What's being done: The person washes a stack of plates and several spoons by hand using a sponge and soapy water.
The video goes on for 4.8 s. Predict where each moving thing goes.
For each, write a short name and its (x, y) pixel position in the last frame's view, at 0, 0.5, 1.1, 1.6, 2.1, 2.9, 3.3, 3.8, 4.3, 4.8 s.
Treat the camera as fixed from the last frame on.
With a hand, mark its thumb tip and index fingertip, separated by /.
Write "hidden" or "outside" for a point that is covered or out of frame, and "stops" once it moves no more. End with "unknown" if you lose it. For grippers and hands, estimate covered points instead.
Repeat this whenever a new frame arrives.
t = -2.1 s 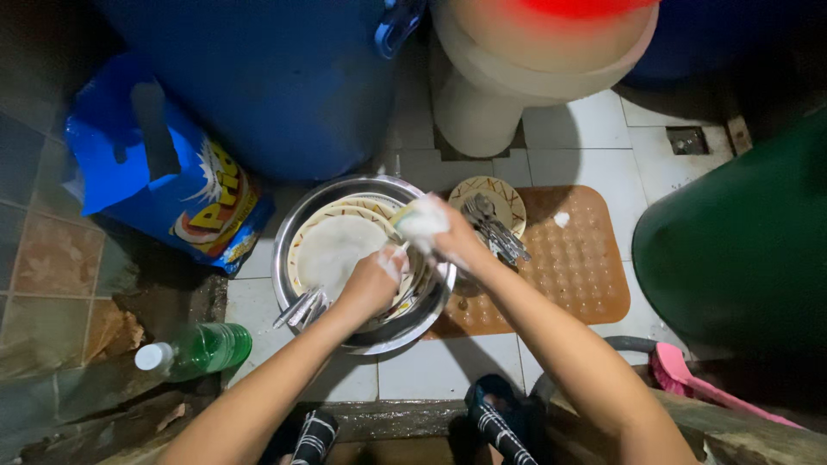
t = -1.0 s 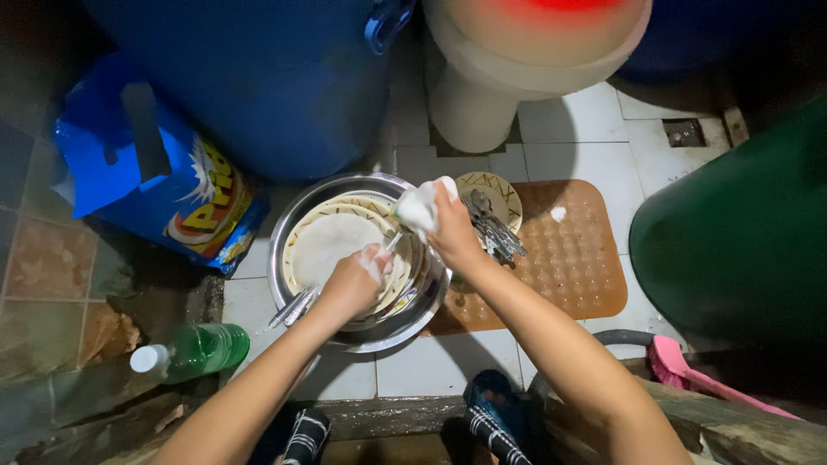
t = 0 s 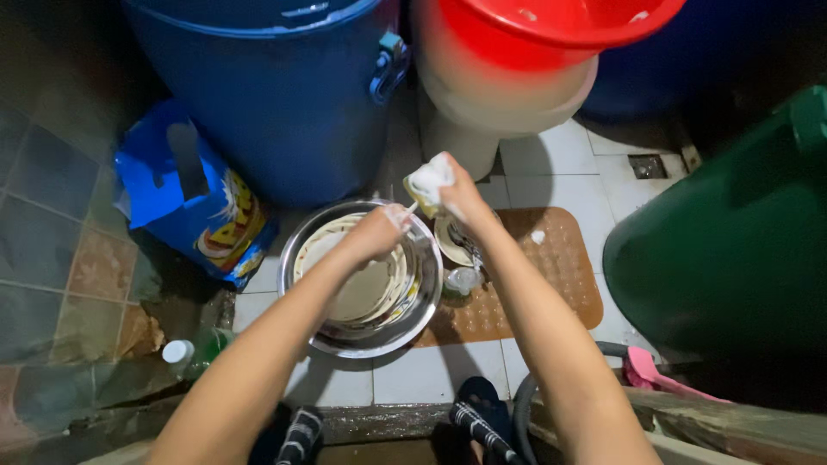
soapy yellow-green sponge: (428, 183) (443, 189) (420, 174) (407, 206) (400, 226) (411, 225) (409, 227) (400, 237) (399, 221) (475, 201)
metal spoon: (411, 209) (403, 215) (397, 196) (399, 212) (367, 216) (369, 194) (368, 194) (358, 215) (388, 221) (467, 190)
left hand: (407, 227)/(404, 227) (386, 230)/(390, 233) (393, 208)/(394, 215) (376, 183)/(383, 204) (335, 195)/(333, 189) (348, 179)/(353, 172) (345, 166)/(345, 160) (329, 182)/(328, 176) (376, 199)/(377, 200) (336, 252)/(331, 247)
right hand: (440, 190)/(434, 164) (445, 196)/(441, 179) (435, 186)/(437, 156) (418, 221)/(405, 181) (413, 237)/(396, 198) (409, 208)/(392, 217) (401, 213)/(380, 219) (408, 251)/(386, 220) (407, 239)/(398, 196) (477, 213)/(482, 188)

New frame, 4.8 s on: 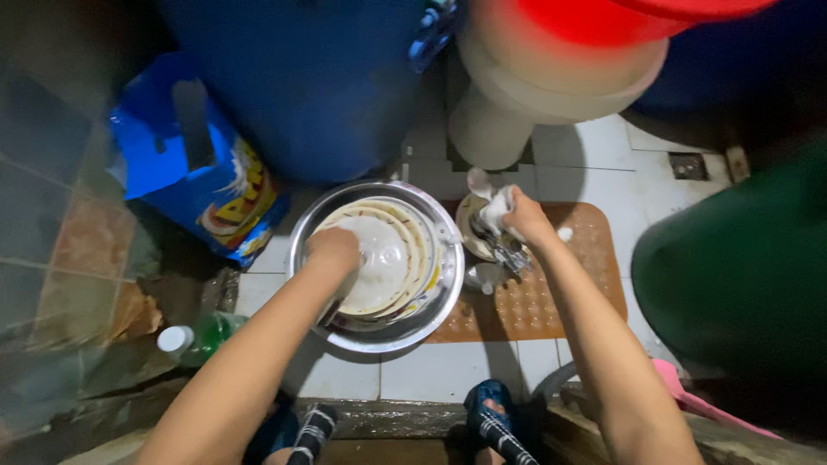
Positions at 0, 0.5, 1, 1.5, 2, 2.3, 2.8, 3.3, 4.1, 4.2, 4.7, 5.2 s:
soapy yellow-green sponge: (496, 209) (505, 239) (421, 210) (476, 200) (487, 187) (448, 211) (449, 213) (454, 209) (416, 244) (414, 248) (426, 246) (421, 247)
metal spoon: (488, 198) (491, 234) hidden hidden hidden hidden hidden hidden hidden hidden hidden hidden
metal fork: hidden (337, 254) (404, 230) (424, 216) (417, 226) (422, 231) (424, 229) (434, 221) (385, 216) (379, 212) (395, 198) (403, 238)
left hand: (351, 257)/(346, 251) (343, 249)/(340, 248) (414, 235)/(419, 235) (416, 223)/(414, 234) (414, 231)/(413, 238) (418, 241)/(414, 241) (425, 234)/(423, 246) (422, 250)/(422, 251) (370, 189)/(374, 188) (358, 186)/(362, 187) (389, 173)/(389, 175) (396, 216)/(392, 212)
right hand: (498, 222)/(504, 196) (508, 240)/(516, 230) (421, 215)/(424, 196) (476, 193)/(479, 187) (477, 184)/(475, 175) (450, 220)/(445, 198) (445, 214)/(445, 202) (439, 206)/(448, 193) (420, 261)/(413, 236) (417, 263)/(408, 238) (429, 231)/(411, 233) (422, 257)/(412, 220)

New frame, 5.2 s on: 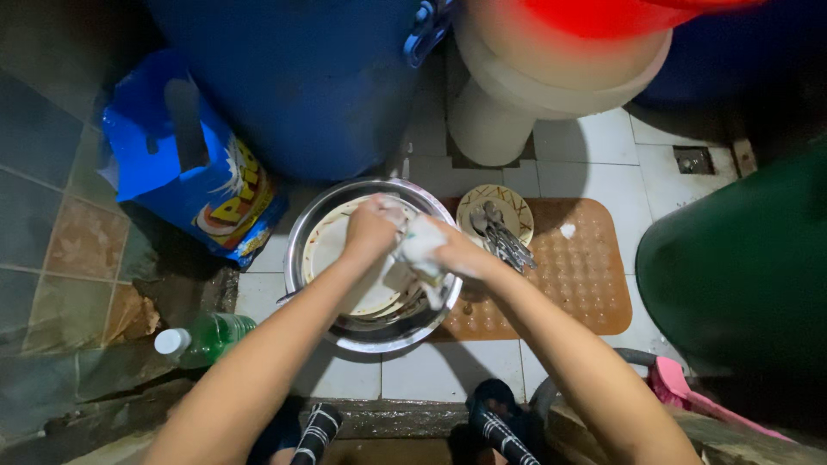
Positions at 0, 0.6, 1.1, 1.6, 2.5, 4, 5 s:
soapy yellow-green sponge: (421, 244) (425, 230) (429, 237) (514, 214) (470, 184) (472, 196) (439, 228)
metal fork: (403, 235) (408, 225) (400, 198) (498, 214) hidden hidden hidden
metal spoon: hidden hidden hidden hidden (377, 204) (419, 228) (425, 221)
left hand: (396, 212)/(392, 208) (397, 201)/(398, 197) (390, 171)/(389, 171) (359, 252)/(346, 243) (378, 214)/(379, 216) (420, 229)/(420, 226) (424, 228)/(423, 236)
right hand: (422, 254)/(413, 216) (430, 250)/(419, 208) (423, 222)/(409, 221) (514, 227)/(520, 206) (468, 184)/(467, 177) (460, 197)/(461, 187) (431, 214)/(426, 220)

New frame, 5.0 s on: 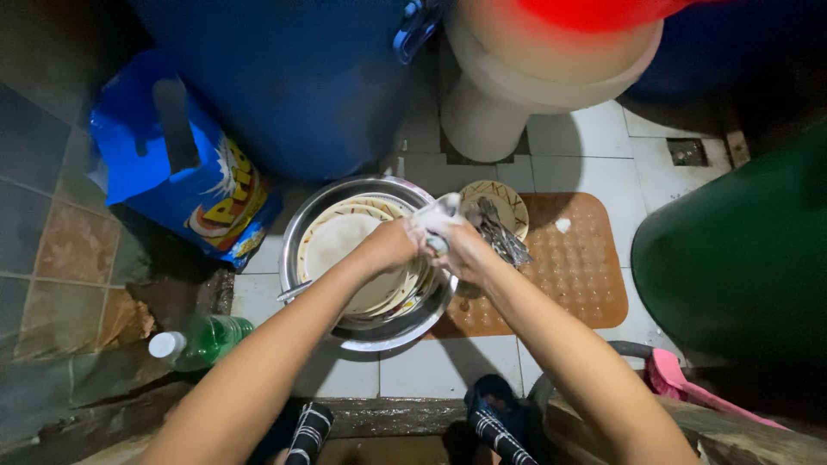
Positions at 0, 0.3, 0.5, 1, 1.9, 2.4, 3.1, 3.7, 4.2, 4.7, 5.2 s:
soapy yellow-green sponge: (435, 230) (447, 213) (458, 204) (449, 214) (450, 213) (409, 247) (437, 253) (438, 254) (429, 234) (524, 228) (499, 219)
metal spoon: (421, 223) (427, 230) (434, 228) (435, 237) (444, 225) (397, 237) (420, 250) (393, 214) (393, 222) (506, 234) (496, 232)
left hand: (420, 231)/(420, 238) (427, 235)/(429, 246) (428, 239)/(428, 250) (435, 245)/(437, 245) (400, 203)/(403, 220) (379, 201)/(384, 202) (408, 202)/(411, 201) (368, 172)/(373, 169) (365, 182)/(365, 187) (354, 261)/(342, 256) (346, 245)/(346, 247)
right hand: (427, 217)/(422, 223) (435, 215)/(432, 211) (445, 203)/(449, 192) (448, 224)/(442, 206) (444, 222)/(437, 204) (420, 267)/(403, 230) (426, 230)/(408, 240) (429, 233)/(411, 238) (418, 242)/(414, 226) (519, 234)/(527, 222) (500, 228)/(507, 204)

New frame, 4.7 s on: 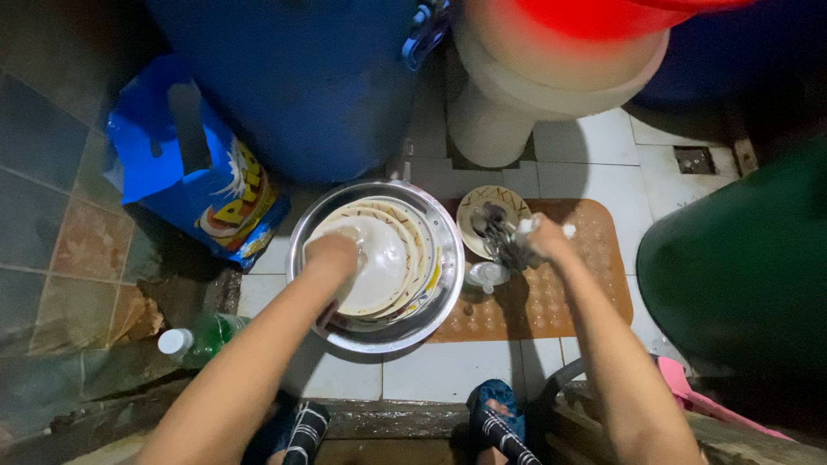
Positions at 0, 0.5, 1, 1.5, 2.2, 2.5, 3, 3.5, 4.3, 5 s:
soapy yellow-green sponge: (527, 231) (503, 221) (450, 198) (480, 190) (450, 208) (449, 211) (441, 204) (449, 211) (441, 207) (407, 243)
metal spoon: hidden (342, 251) (395, 238) (435, 235) (427, 232) (422, 231) (426, 229) (431, 233) (431, 241) (404, 250)
left hand: (358, 261)/(346, 256) (350, 245)/(350, 247) (402, 246)/(406, 246) (433, 254)/(433, 260) (422, 246)/(423, 251) (422, 240)/(421, 245) (425, 242)/(424, 248) (431, 244)/(432, 256) (434, 255)/(438, 259) (387, 210)/(387, 211)
right hand: (522, 237)/(531, 225) (503, 230)/(510, 206) (438, 209)/(436, 196) (472, 193)/(479, 174) (439, 211)/(438, 202) (442, 212)/(445, 201) (451, 215)/(448, 184) (437, 213)/(438, 211) (427, 217)/(429, 212) (407, 259)/(395, 234)

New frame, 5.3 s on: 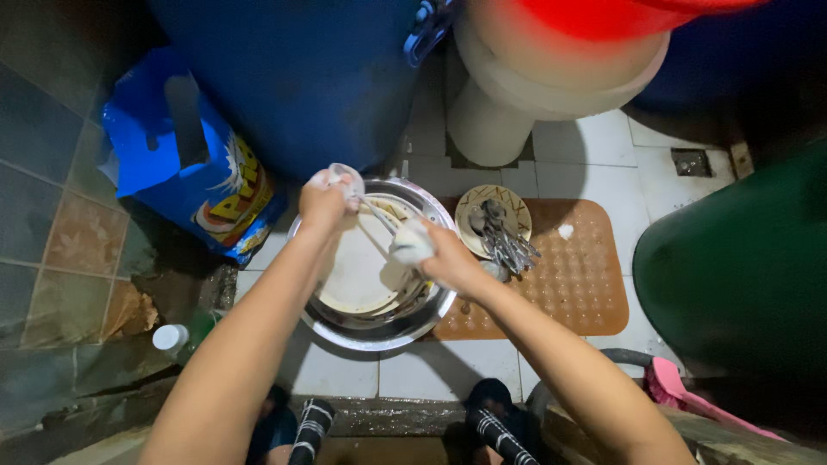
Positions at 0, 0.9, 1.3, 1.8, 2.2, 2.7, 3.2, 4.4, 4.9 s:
soapy yellow-green sponge: (411, 243) (408, 243) (457, 203) (454, 205) (495, 191) (424, 239) (425, 216) (439, 220) (451, 211)
metal spoon: (373, 208) (374, 196) (421, 198) (418, 189) (361, 190) (390, 213) (408, 230) (423, 239) (432, 231)
left hand: (353, 178)/(356, 177) (364, 165)/(365, 167) (395, 175)/(394, 178) (381, 165)/(388, 168) (350, 171)/(346, 173) (358, 172)/(366, 172) (395, 187)/(416, 229) (424, 252)/(421, 256) (428, 236)/(432, 247)
right hand: (413, 260)/(404, 218) (407, 225)/(396, 235) (466, 223)/(446, 196) (459, 228)/(442, 204) (486, 209)/(476, 190) (406, 241)/(406, 239) (422, 229)/(416, 213) (442, 232)/(440, 211) (439, 208)/(437, 205)

